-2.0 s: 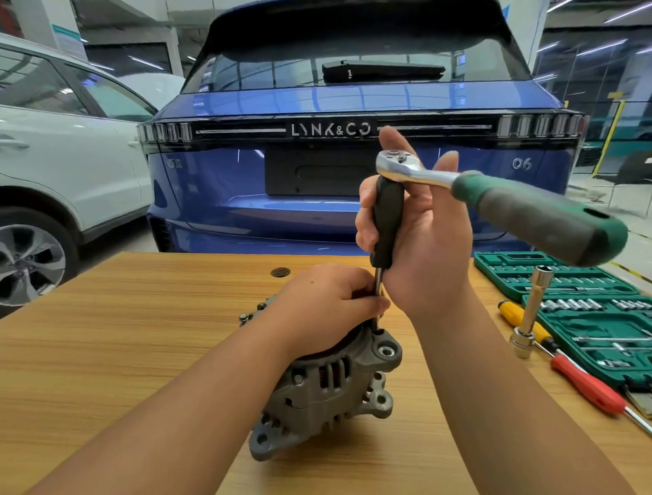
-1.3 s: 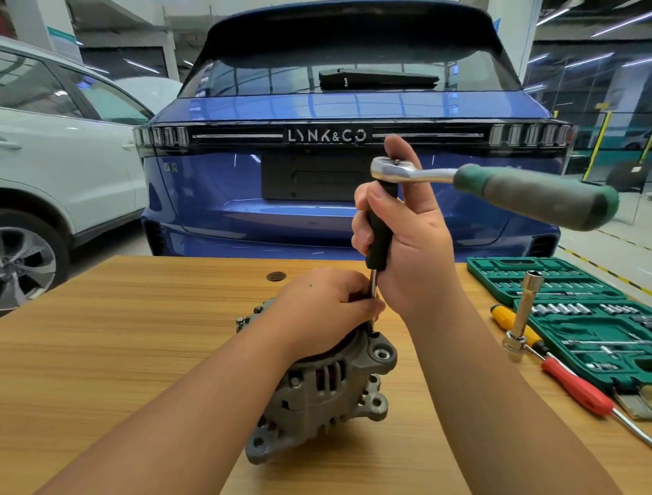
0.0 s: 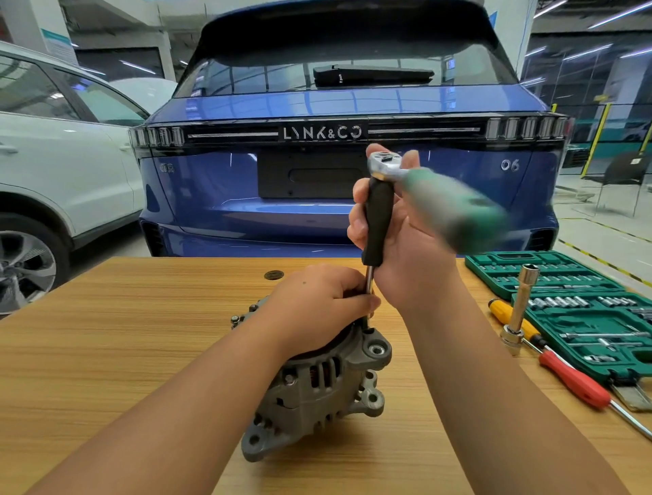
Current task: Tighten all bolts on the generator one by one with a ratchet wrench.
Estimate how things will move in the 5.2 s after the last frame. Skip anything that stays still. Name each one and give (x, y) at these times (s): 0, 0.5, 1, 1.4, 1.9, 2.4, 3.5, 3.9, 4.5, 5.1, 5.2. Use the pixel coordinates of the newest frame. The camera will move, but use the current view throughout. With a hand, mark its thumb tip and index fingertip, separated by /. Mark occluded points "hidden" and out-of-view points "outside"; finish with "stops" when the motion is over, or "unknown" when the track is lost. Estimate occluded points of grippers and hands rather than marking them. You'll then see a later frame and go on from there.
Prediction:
green-handled ratchet wrench with black driver extension: (387, 166) (386, 165) (375, 164) (389, 166) (403, 164) (392, 167) (388, 170) (403, 163) (396, 165) stops
right hand: (399, 151)/(361, 161) (357, 182)/(366, 134) (381, 155)/(366, 171) (357, 180)/(367, 133) (378, 155)/(365, 176) (369, 184)/(372, 138) (416, 157)/(360, 142) (373, 172)/(373, 145) (401, 148)/(367, 159) (370, 184)/(371, 138) (393, 185)/(366, 144)

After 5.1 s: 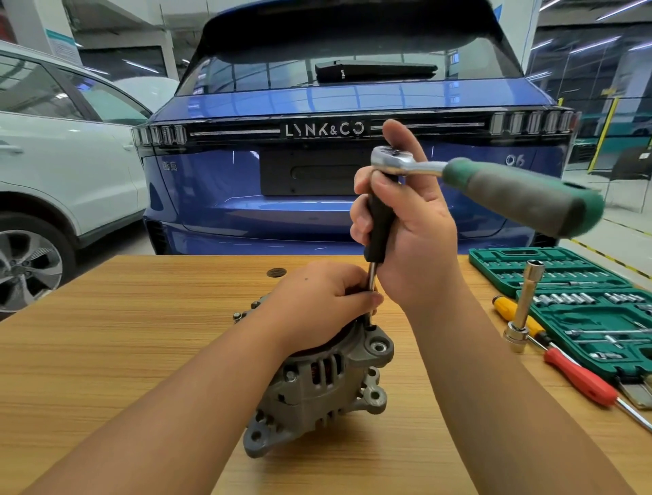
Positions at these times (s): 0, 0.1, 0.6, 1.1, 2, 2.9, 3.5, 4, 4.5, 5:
right hand: (371, 179)/(372, 132) (395, 179)/(367, 139) (366, 162)/(363, 172) (385, 179)/(364, 137) (361, 178)/(368, 128) (368, 174)/(378, 128) (374, 155)/(374, 172) (381, 178)/(366, 136) (368, 163)/(365, 168) (382, 176)/(362, 135)

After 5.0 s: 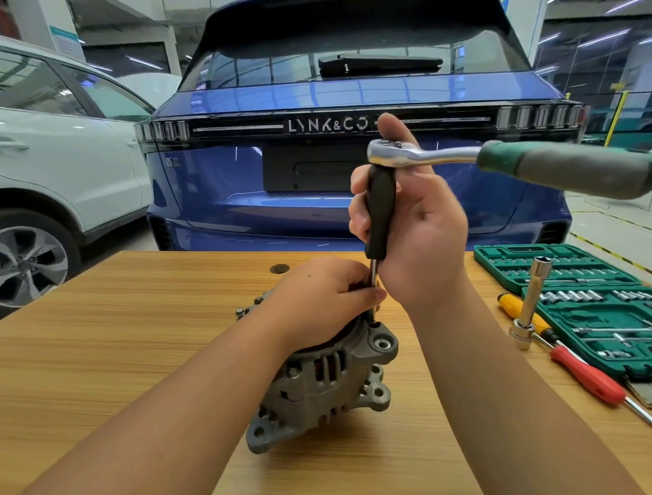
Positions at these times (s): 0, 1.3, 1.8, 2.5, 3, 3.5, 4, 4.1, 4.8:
green-handled ratchet wrench with black driver extension: (393, 154) (418, 151) (399, 154) (397, 152) (392, 157) (407, 152) (394, 161) (396, 160) (393, 152)
right hand: (386, 170)/(366, 128) (387, 146)/(382, 163) (379, 169)/(377, 124) (364, 171)/(372, 125) (450, 138)/(355, 140) (370, 159)/(364, 158) (409, 154)/(359, 136) (431, 142)/(356, 141) (357, 183)/(367, 144)

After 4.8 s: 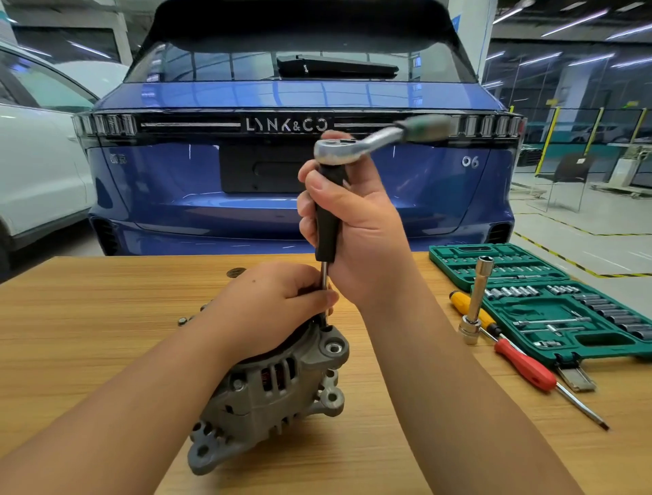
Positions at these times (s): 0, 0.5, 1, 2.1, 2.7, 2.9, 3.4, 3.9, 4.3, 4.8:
green-handled ratchet wrench with black driver extension: (339, 152) (336, 157) (345, 153) (340, 156) (358, 151) (355, 154) (339, 158) stops
right hand: (304, 183)/(313, 144) (377, 141)/(301, 137) (313, 173)/(324, 124) (316, 178)/(314, 126) (322, 157)/(317, 152) (318, 171)/(330, 124) (348, 138)/(312, 144) (309, 170)/(324, 120) (354, 143)/(317, 152) (310, 174)/(326, 123)

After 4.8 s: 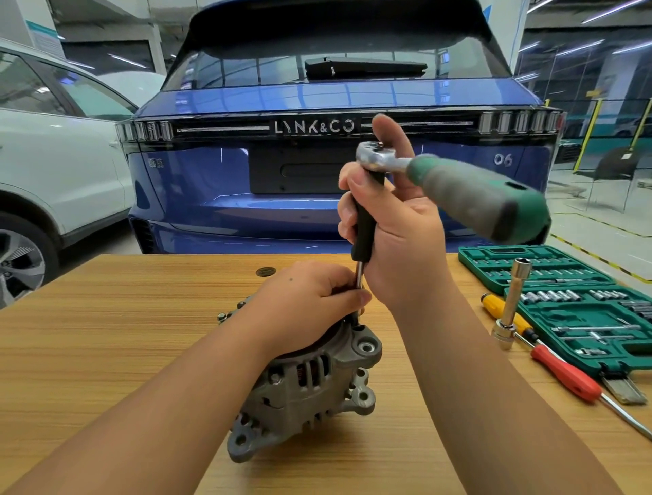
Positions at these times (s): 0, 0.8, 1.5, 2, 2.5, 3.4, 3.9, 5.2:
green-handled ratchet wrench with black driver extension: (379, 158) (384, 154) (400, 153) (385, 159) (396, 152) (376, 157) stops
right hand: (346, 175)/(363, 126) (352, 173)/(366, 130) (364, 155)/(361, 157) (382, 171)/(356, 131) (364, 156)/(359, 159) (381, 147)/(358, 162) (352, 176)/(356, 131) (395, 139)/(344, 143)

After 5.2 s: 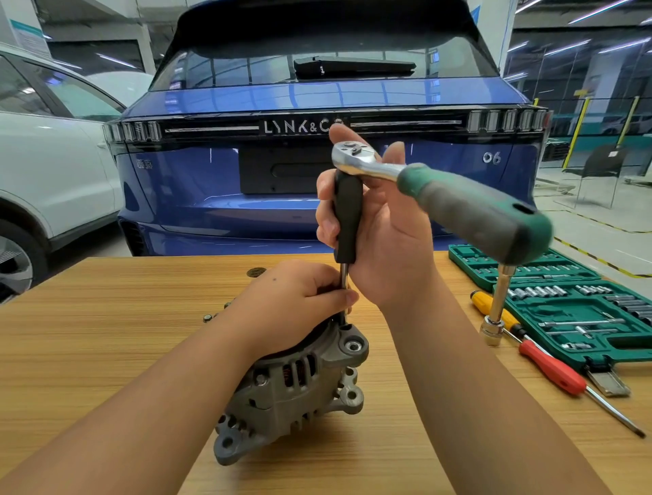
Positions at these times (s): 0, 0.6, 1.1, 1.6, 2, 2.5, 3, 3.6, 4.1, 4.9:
green-handled ratchet wrench with black driver extension: (358, 159) (359, 156) (380, 153) (360, 155) (356, 156) (367, 149) (354, 159) (376, 154) (362, 153) (363, 152)
right hand: (377, 137)/(326, 142) (332, 175)/(343, 123) (348, 148)/(347, 172) (328, 173)/(328, 132) (373, 161)/(319, 139) (338, 164)/(330, 144) (371, 159)/(320, 139) (338, 155)/(341, 179) (326, 182)/(340, 131) (330, 166)/(323, 164)

